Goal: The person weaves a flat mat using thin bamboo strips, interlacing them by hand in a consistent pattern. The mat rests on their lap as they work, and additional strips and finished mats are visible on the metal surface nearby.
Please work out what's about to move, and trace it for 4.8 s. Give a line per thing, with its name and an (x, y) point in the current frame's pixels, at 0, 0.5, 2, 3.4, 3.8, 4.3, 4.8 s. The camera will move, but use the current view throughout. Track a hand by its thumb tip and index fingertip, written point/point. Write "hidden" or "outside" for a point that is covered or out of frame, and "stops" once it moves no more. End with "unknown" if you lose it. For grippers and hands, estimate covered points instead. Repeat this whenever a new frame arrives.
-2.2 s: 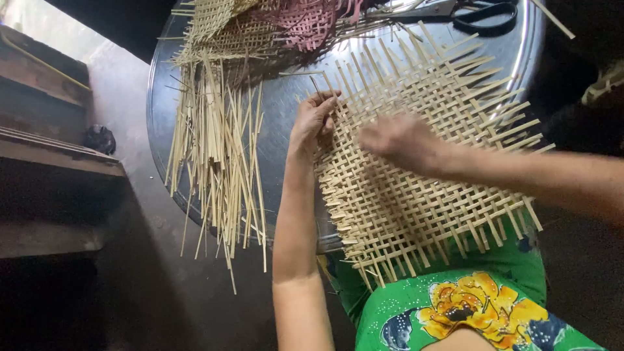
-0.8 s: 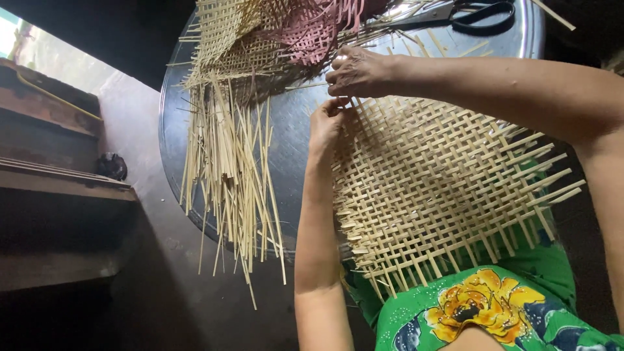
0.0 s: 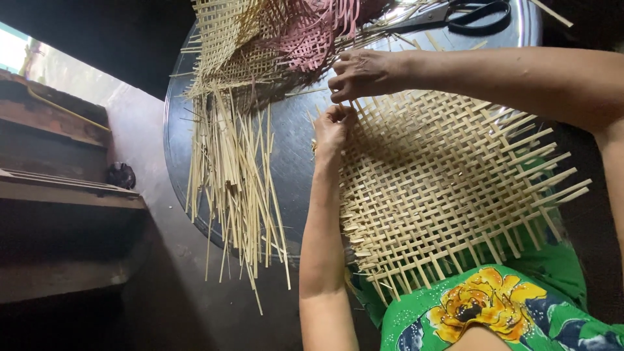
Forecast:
square woven bamboo mat with protruding strip ends: (441, 175) (441, 176) (435, 175) (429, 175) (430, 172) (428, 173) (425, 177)
right hand: (351, 90)/(339, 97) (352, 92)/(341, 98) (363, 95)/(358, 103) (363, 117)/(352, 119) (368, 118)/(358, 121) (366, 115)/(362, 121) (360, 124)/(354, 125)

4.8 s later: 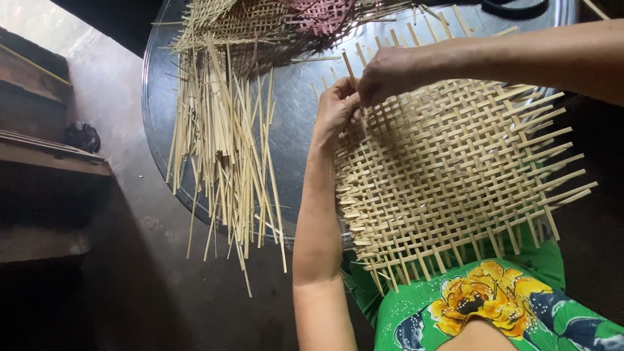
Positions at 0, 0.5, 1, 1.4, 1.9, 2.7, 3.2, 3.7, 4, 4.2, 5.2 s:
left hand: (366, 89)/(364, 90) (371, 90)/(362, 83) (369, 89)/(366, 80) (368, 93)/(366, 83) (367, 88)/(365, 92) (362, 91)/(364, 93) (362, 89)/(365, 85) (366, 83)/(365, 88) (370, 92)/(367, 87) (363, 88)/(349, 71) (393, 89)/(388, 82)
right hand: (374, 104)/(367, 104) (357, 91)/(345, 86) (361, 92)/(357, 98) (373, 110)/(370, 105) (376, 101)/(376, 96) (358, 86)/(367, 96) (377, 83)/(373, 80) (378, 98)/(376, 86) (393, 84)/(388, 77) (395, 64)/(385, 58) (386, 62)/(363, 78)

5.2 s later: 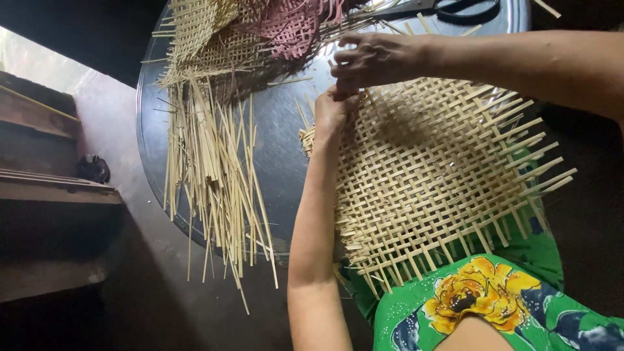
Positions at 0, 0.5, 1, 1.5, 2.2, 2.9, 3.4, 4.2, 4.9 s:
left hand: (362, 98)/(357, 93) (363, 89)/(353, 92) (364, 91)/(349, 81) (365, 96)/(351, 86) (364, 95)/(353, 87) (359, 94)/(352, 87) (360, 94)/(352, 88) (358, 86)/(351, 89) (360, 93)/(335, 76)
right hand: (350, 75)/(330, 92) (357, 78)/(340, 91) (371, 79)/(363, 74) (362, 104)/(374, 110) (375, 105)/(366, 103) (375, 103)/(372, 98) (363, 95)/(363, 89) (367, 95)/(361, 82) (387, 120)/(380, 111)

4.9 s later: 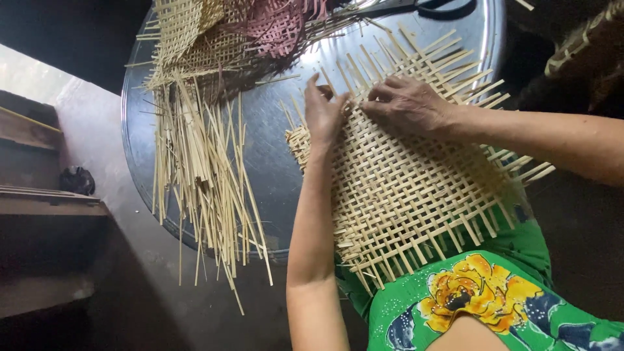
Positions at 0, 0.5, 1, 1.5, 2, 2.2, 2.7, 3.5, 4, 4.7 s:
left hand: (345, 92)/(320, 76) (366, 84)/(356, 79) (365, 84)/(357, 79) (365, 82)/(359, 82) (364, 85)/(351, 74) (365, 86)/(353, 76) (364, 90)/(365, 83) (367, 86)/(363, 84) (362, 88)/(360, 85) (361, 85)/(359, 86)
right hand: (372, 117)/(365, 109) (359, 72)/(360, 68) (364, 68)/(338, 77) (353, 65)/(335, 82) (374, 73)/(365, 66) (375, 75)/(387, 70) (358, 94)/(369, 104) (374, 97)/(364, 93) (373, 93)/(365, 90) (370, 81)/(371, 83)

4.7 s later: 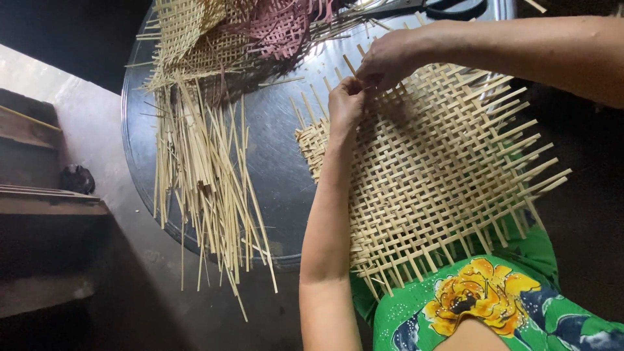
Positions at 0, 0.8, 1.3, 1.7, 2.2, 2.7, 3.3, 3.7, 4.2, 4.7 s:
left hand: (372, 87)/(369, 88) (375, 85)/(370, 80) (372, 87)/(370, 85) (373, 83)/(372, 83) (377, 87)/(375, 86) (362, 72)/(354, 60) (385, 81)/(379, 80) (387, 80)/(385, 79) (389, 82)/(383, 79) (389, 81)/(379, 69)
right hand: (381, 83)/(381, 84) (379, 77)/(369, 63) (375, 74)/(374, 70) (385, 96)/(385, 97) (400, 100)/(383, 93) (416, 101)/(399, 86) (382, 55)/(376, 63) (386, 69)/(363, 80) (378, 63)/(379, 74) (391, 62)/(401, 64)

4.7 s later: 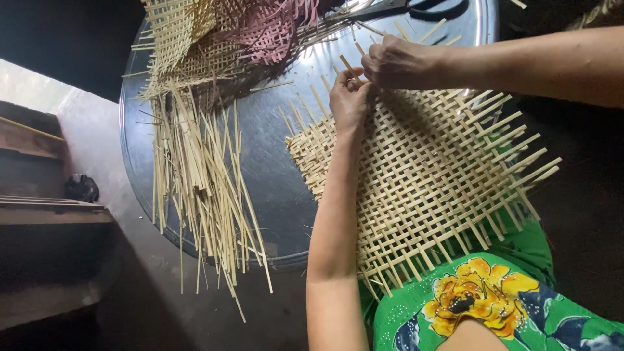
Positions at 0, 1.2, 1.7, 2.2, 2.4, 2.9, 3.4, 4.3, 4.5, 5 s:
left hand: (374, 82)/(364, 70) (375, 81)/(373, 77) (376, 80)/(373, 80) (368, 76)/(372, 76) (377, 71)/(373, 78) (379, 81)/(376, 80) (369, 72)/(354, 59) (384, 73)/(382, 65) (383, 75)/(383, 69) (360, 67)/(362, 55)
right hand: (376, 63)/(386, 64) (391, 87)/(391, 83) (378, 83)/(377, 81) (379, 82)/(380, 78) (382, 81)/(386, 76) (389, 91)/(388, 90) (395, 103)/(395, 97) (379, 54)/(357, 73) (373, 56)/(358, 67) (397, 71)/(398, 61)

